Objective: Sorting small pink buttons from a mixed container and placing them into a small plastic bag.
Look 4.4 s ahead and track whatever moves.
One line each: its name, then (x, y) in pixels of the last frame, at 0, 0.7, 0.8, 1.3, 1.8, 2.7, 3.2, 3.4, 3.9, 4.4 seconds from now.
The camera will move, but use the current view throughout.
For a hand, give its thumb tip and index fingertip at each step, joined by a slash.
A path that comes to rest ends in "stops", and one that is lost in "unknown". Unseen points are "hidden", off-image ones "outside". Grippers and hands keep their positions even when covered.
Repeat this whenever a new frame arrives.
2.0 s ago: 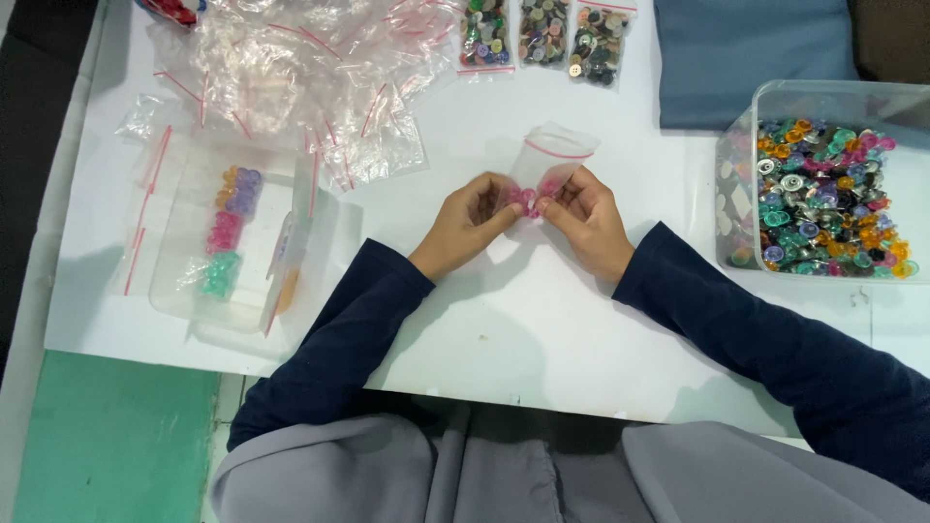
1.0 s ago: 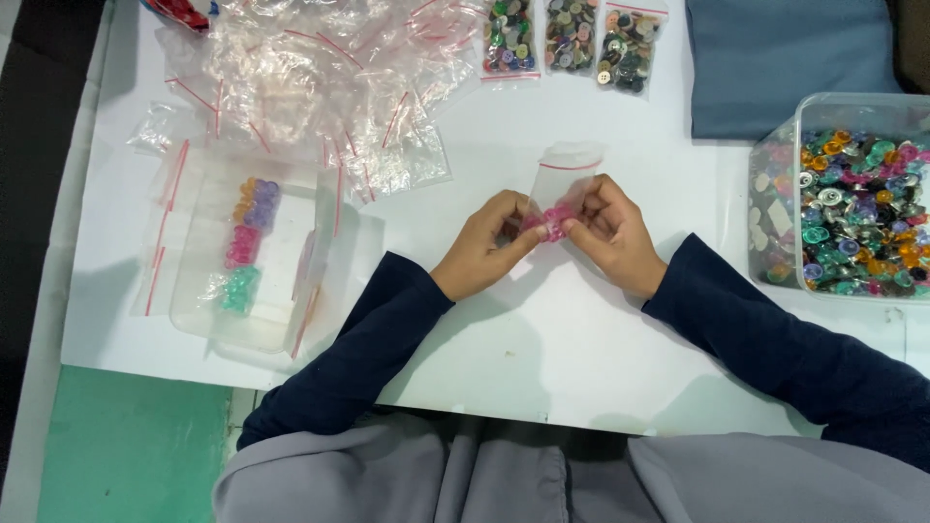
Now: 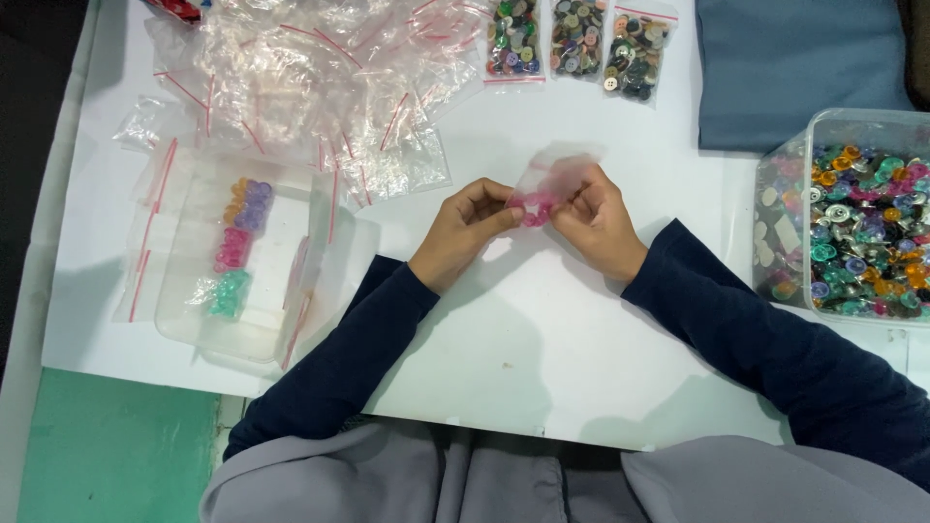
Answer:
small zip bag of pink buttons: (549, 185) (539, 173) (539, 174) (545, 175) (557, 178) (562, 177) (548, 170) (535, 174) (542, 172) (531, 175)
left hand: (527, 213)/(527, 200) (516, 208)/(526, 200) (515, 208)/(528, 203) (524, 214)/(529, 205) (533, 239)/(526, 204) (530, 233)/(525, 199) (522, 221)/(514, 196) (540, 243)/(521, 198) (537, 235)/(523, 201) (536, 233)/(524, 206)

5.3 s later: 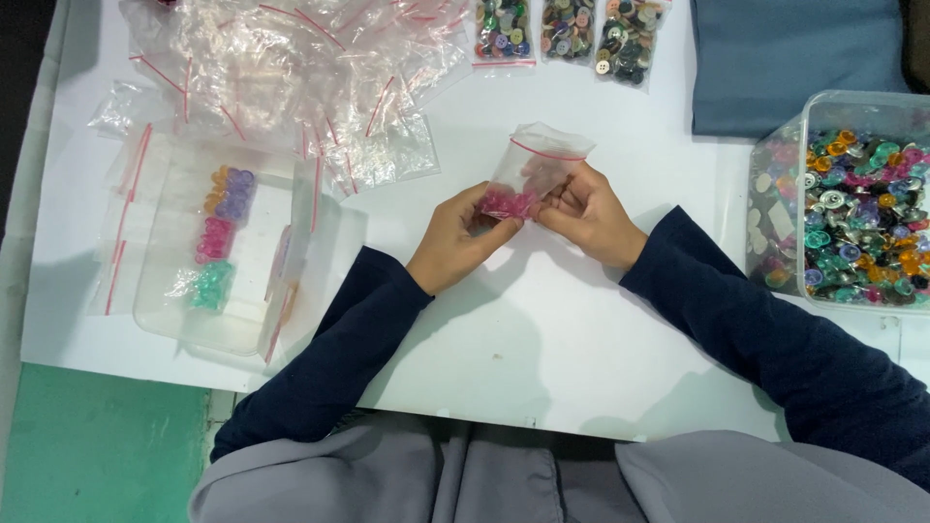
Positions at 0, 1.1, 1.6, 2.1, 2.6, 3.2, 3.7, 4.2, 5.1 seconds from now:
small zip bag of pink buttons: (532, 174) (517, 171) (525, 172) (534, 179) (539, 182) (550, 174) (551, 172) (554, 173) (556, 181)
left hand: (522, 219)/(521, 209) (516, 214)/(511, 207) (522, 216)/(513, 211) (528, 231)/(516, 221) (532, 239)/(516, 228) (527, 224)/(519, 208) (525, 224)/(522, 210) (526, 226)/(518, 216) (526, 223)/(526, 206)
right hand: (534, 214)/(531, 176) (523, 213)/(519, 193) (537, 207)/(532, 198) (551, 196)/(541, 193) (528, 212)/(521, 204) (532, 198)/(524, 195) stops

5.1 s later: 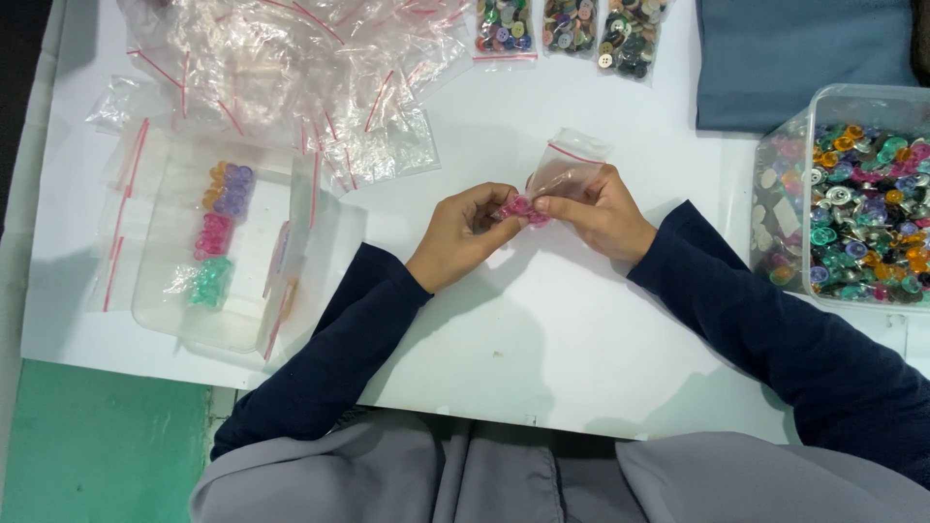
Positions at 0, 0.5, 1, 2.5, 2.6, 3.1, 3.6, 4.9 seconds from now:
small zip bag of pink buttons: (557, 177) (551, 159) (540, 149) (521, 165) (515, 166) (512, 177) (514, 169) (515, 177)
left hand: (526, 220)/(526, 203) (520, 204)/(521, 193) (491, 181)/(518, 186) (519, 213)/(517, 193) (529, 218)/(521, 198) (525, 221)/(520, 210) (537, 230)/(520, 198) (530, 229)/(525, 214)
right hand: (532, 201)/(523, 197) (548, 180)/(536, 172) (551, 177)/(537, 167) (529, 196)/(522, 183) (530, 202)/(524, 183) (523, 207)/(521, 197) (532, 192)/(528, 183) (534, 199)/(531, 196)

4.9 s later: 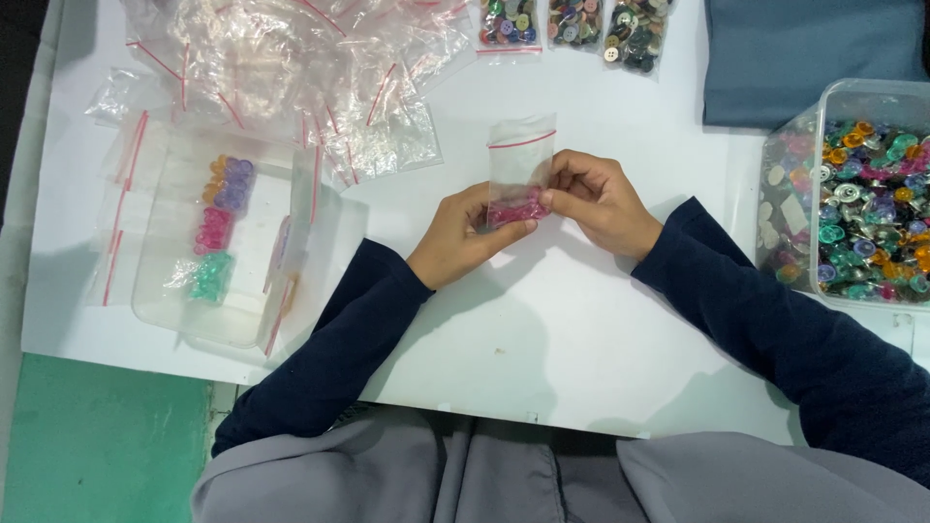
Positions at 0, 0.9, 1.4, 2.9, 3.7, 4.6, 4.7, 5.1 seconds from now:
small zip bag of pink buttons: (519, 171) (531, 165) (539, 171) (543, 176) (536, 178) (544, 175) (549, 176) (557, 184)
left hand: (533, 225)/(529, 209) (534, 213)/(532, 197) (524, 214)/(524, 192) (519, 209)/(529, 203) (530, 225)/(526, 222) stops

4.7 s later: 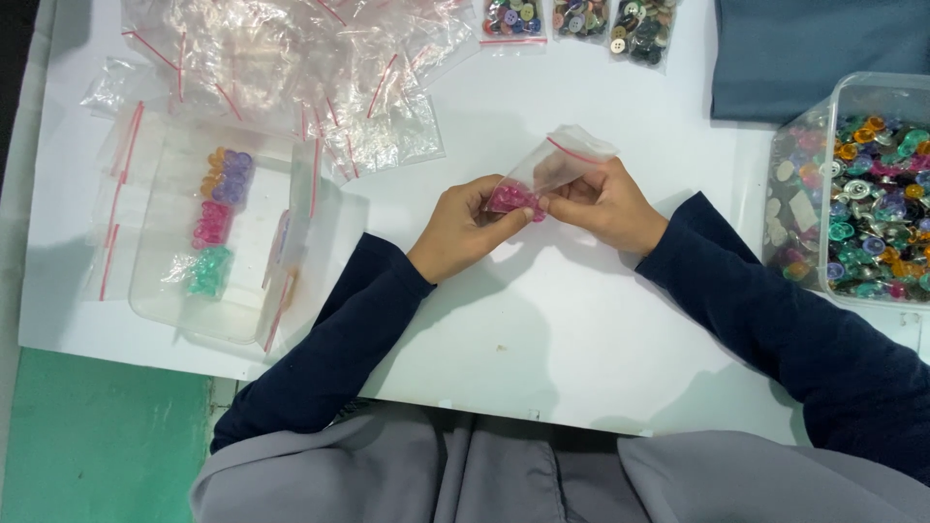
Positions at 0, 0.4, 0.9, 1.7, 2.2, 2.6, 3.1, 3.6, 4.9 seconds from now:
small zip bag of pink buttons: (551, 171) (558, 179) (560, 162) (569, 163) (561, 164) (564, 164) (560, 166) (544, 161) (551, 170)
right hand: (536, 205)/(530, 187) (539, 206)/(533, 201) (552, 191)/(543, 187) (545, 191)/(539, 186) (545, 184)/(535, 187) (536, 189)/(534, 184) (534, 189)/(528, 189) (547, 189)/(540, 176) (531, 220)/(526, 185)

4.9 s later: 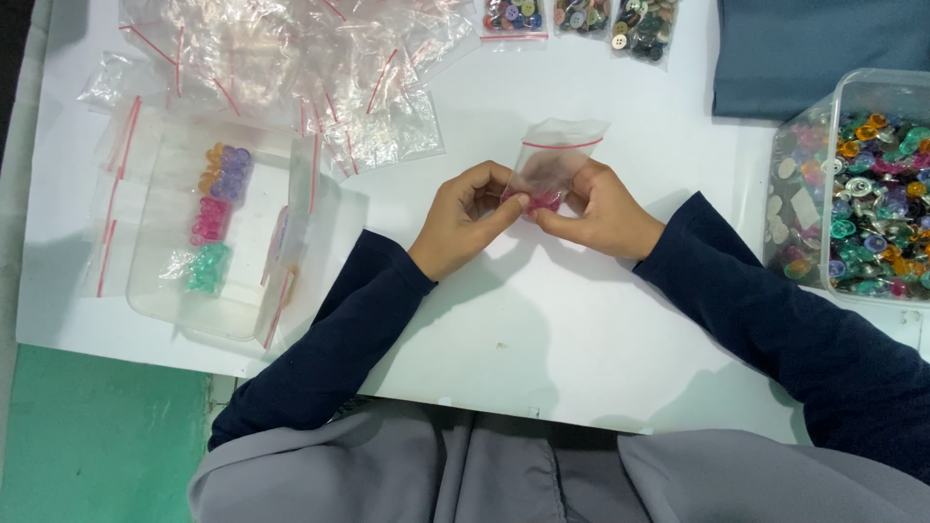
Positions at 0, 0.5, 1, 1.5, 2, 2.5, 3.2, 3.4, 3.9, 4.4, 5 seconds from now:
small zip bag of pink buttons: (551, 167) (541, 162) (550, 194) (532, 163) (518, 161) (535, 166) (544, 156) (542, 157) (552, 160) (547, 156) (536, 158)
left hand: (530, 199)/(531, 190) (519, 191)/(519, 189) (526, 203)/(521, 185) (520, 204)/(501, 202) (514, 195)/(507, 190) (518, 197)/(510, 188) (516, 186)/(523, 184) (516, 186)/(522, 186) (516, 183)/(523, 189) (513, 181)/(523, 172) (519, 191)/(520, 165)
right hand: (531, 218)/(526, 182) (523, 213)/(524, 183) (530, 216)/(524, 195) (526, 221)/(527, 203) (531, 207)/(529, 197) (546, 193)/(541, 182) (552, 174)/(546, 174) (563, 171)/(550, 170) (549, 184)/(546, 185) (544, 191)/(541, 184) (544, 182)/(545, 188)

